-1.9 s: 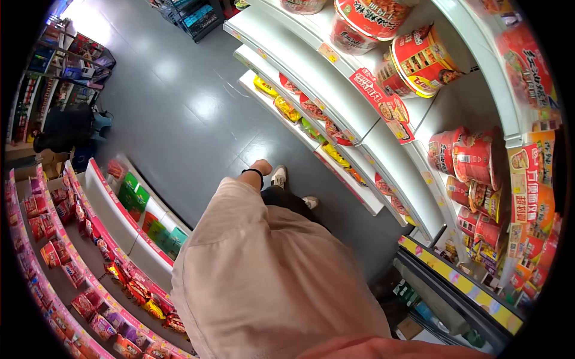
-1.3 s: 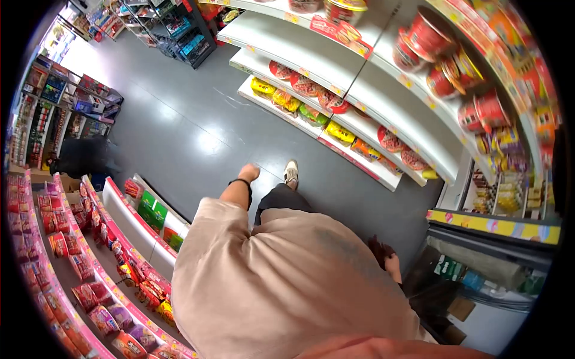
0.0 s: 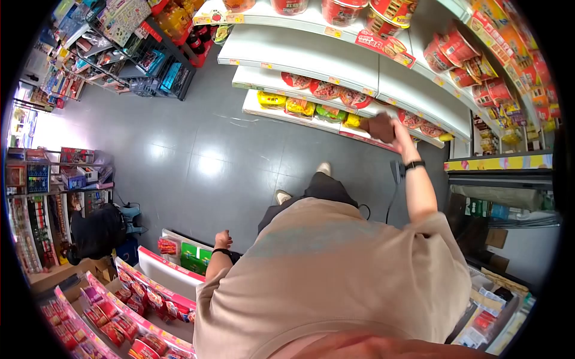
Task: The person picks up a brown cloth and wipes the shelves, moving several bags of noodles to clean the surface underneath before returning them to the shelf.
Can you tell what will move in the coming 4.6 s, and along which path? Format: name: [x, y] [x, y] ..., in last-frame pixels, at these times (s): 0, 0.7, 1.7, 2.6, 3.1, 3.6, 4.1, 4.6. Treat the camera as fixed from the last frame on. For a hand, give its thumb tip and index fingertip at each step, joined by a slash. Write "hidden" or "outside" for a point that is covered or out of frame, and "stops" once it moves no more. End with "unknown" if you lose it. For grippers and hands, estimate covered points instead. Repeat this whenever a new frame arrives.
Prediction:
brown cloth: [379, 127] [286, 55] [330, 265] [321, 272] [386, 145] [380, 76] [293, 50] [354, 74]
left hand: [229, 230]/[230, 233] [198, 200]/[201, 205] [184, 151]/[183, 154] [240, 161]/[236, 160] [199, 143]/[198, 146] [189, 144]/[188, 148] [207, 103]/[204, 107] [175, 148]/[174, 150]
right hand: [390, 120]/[385, 119] [267, 52]/[270, 53] [348, 255]/[340, 256] [334, 272]/[328, 266] [399, 146]/[389, 134] [385, 61]/[384, 63] [311, 35]/[306, 32] [350, 68]/[353, 72]

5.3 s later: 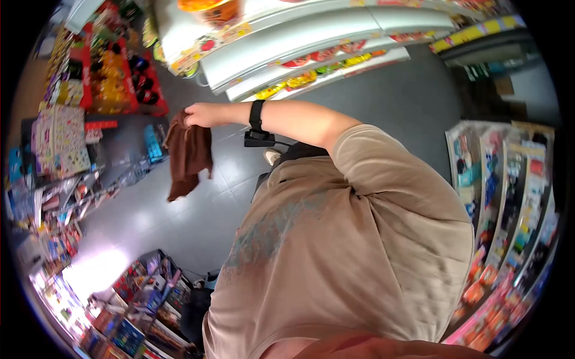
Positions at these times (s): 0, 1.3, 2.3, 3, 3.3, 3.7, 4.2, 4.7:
brown cloth: [188, 154] [409, 230] [330, 291] [310, 294] [298, 284] hidden hidden hidden
left hand: [245, 227]/[245, 229] [314, 117]/[308, 122] [391, 224]/[391, 217] [404, 240]/[406, 229] [421, 243]/[422, 235] [428, 243]/[426, 235] [429, 240]/[425, 240] [425, 228]/[422, 224]
right hand: [188, 123]/[184, 123] [415, 236]/[411, 234] [327, 300]/[327, 298] [315, 299]/[314, 296] [297, 294]/[293, 293] [305, 293]/[298, 293] [325, 291]/[319, 290] [336, 288]/[331, 287]

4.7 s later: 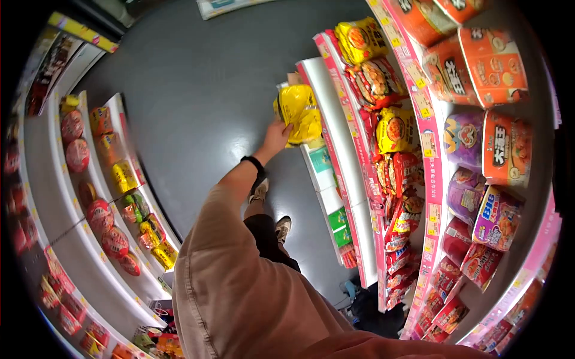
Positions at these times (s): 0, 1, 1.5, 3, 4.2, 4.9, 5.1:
brown cloth: hidden hidden hidden [239, 228] [361, 180] [356, 153] [360, 154]
large yellow and black noodle multipack: [299, 114] [134, 330] [132, 316] [141, 328] stops
left hand: [291, 127]/[285, 131] [131, 332]/[135, 326] [125, 320]/[128, 317] [127, 300]/[130, 298] [327, 56]/[307, 41] [353, 38]/[344, 35] [356, 35]/[344, 31]
right hand: [340, 280]/[340, 279] [303, 248]/[303, 243] [248, 254]/[250, 248] [246, 226]/[250, 219] [390, 165]/[379, 162] [387, 152]/[371, 142] [388, 153]/[373, 142]

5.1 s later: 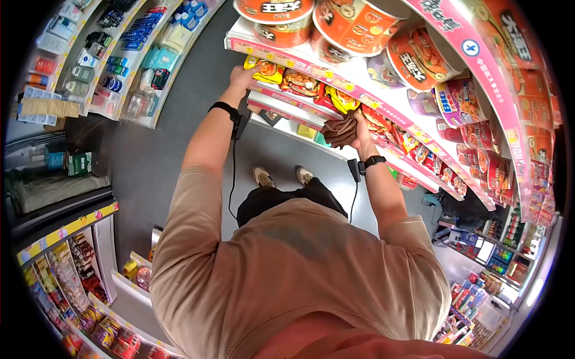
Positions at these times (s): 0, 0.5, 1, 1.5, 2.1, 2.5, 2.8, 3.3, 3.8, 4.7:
brown cloth: [340, 131] [344, 141] [363, 179] [341, 243] [261, 326] [269, 351] [276, 347] [276, 344] [274, 339] [279, 341]
yellow tomato noodle packet: [265, 70] [213, 182] [267, 345] outside outside outside outside hidden hidden outside
yellow tomato noodle packet: [341, 99] [351, 112] [363, 164] [332, 240] [240, 332] outside [282, 356] [285, 354] [283, 350] [279, 352]
left hand: [261, 67]/[252, 69] [212, 180]/[206, 178] [265, 334]/[263, 331] [285, 352]/[284, 349] [284, 346]/[292, 343] [293, 341]/[295, 339] [310, 338]/[310, 337] [330, 328]/[329, 327] [332, 324]/[331, 323] [335, 319]/[334, 316]
right hand: [355, 113]/[340, 115] [348, 126]/[334, 132] [326, 191]/[317, 189] [312, 252]/[304, 247] [248, 336]/[242, 332] [262, 357]/[264, 358] [272, 357]/[276, 353] [277, 354]/[276, 352] [274, 349]/[272, 347] [277, 351]/[278, 349]

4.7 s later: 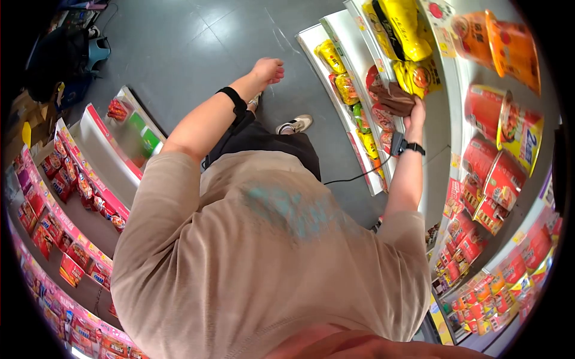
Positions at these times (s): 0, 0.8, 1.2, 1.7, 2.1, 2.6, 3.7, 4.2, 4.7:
brown cloth: [394, 100] [319, 140] [298, 137] [311, 138] [319, 138] [322, 144] [301, 227] [219, 261] [146, 202]
yellow tomato noodle packet: [403, 76] [326, 96] [328, 118] [318, 86] [332, 77] [335, 73] hidden hidden hidden
yellow tomato noodle packet: [420, 78] [338, 110] [311, 108] [323, 77] [337, 69] [343, 70] [349, 86] stops
left hand: [283, 62]/[281, 65] [337, 97]/[339, 90] [308, 97]/[311, 103] [317, 66]/[319, 68] [334, 55]/[336, 54] [342, 53]/[336, 44] [254, 90]/[256, 79] [329, 163]/[324, 157] [319, 221]/[320, 217]
right hand: [416, 96]/[413, 90] [336, 138]/[339, 126] [306, 134]/[305, 131] [321, 139]/[320, 136] [332, 141]/[330, 138] [332, 148]/[331, 145] [312, 228]/[309, 226] [221, 267]/[219, 263] [139, 217]/[139, 212]

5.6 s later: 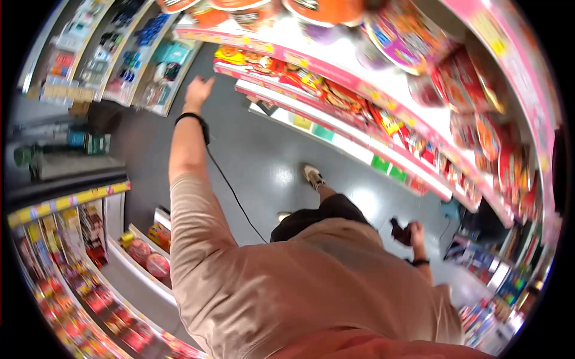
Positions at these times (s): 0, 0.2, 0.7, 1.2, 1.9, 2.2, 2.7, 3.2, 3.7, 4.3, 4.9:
brown cloth: [401, 232] [405, 241] [403, 216] [360, 214] [298, 208] [311, 207] [317, 193] [307, 207] [327, 189] [410, 204] [399, 154]
yellow tomato noodle packet: [230, 56] [230, 56] [226, 52] [183, 165] [261, 292] [268, 299] [269, 298] [269, 294] [269, 294] hidden hidden
left hand: [213, 79]/[200, 79] [227, 49]/[214, 63] [230, 48]/[227, 52] [186, 171]/[190, 165] [263, 291]/[265, 290] [267, 298]/[268, 297] [267, 299]/[269, 296] [266, 299]/[269, 295] [239, 299]/[241, 300] [110, 293]/[107, 293] [240, 117]/[227, 107]
right hand: [412, 222]/[409, 226] [403, 238]/[402, 239] [414, 213]/[413, 214] [396, 187]/[398, 185] [291, 206]/[293, 204] [302, 205]/[305, 201] [309, 191]/[311, 186] [298, 204]/[304, 197] [328, 189]/[332, 179] [419, 189]/[418, 188] [411, 125]/[399, 132]

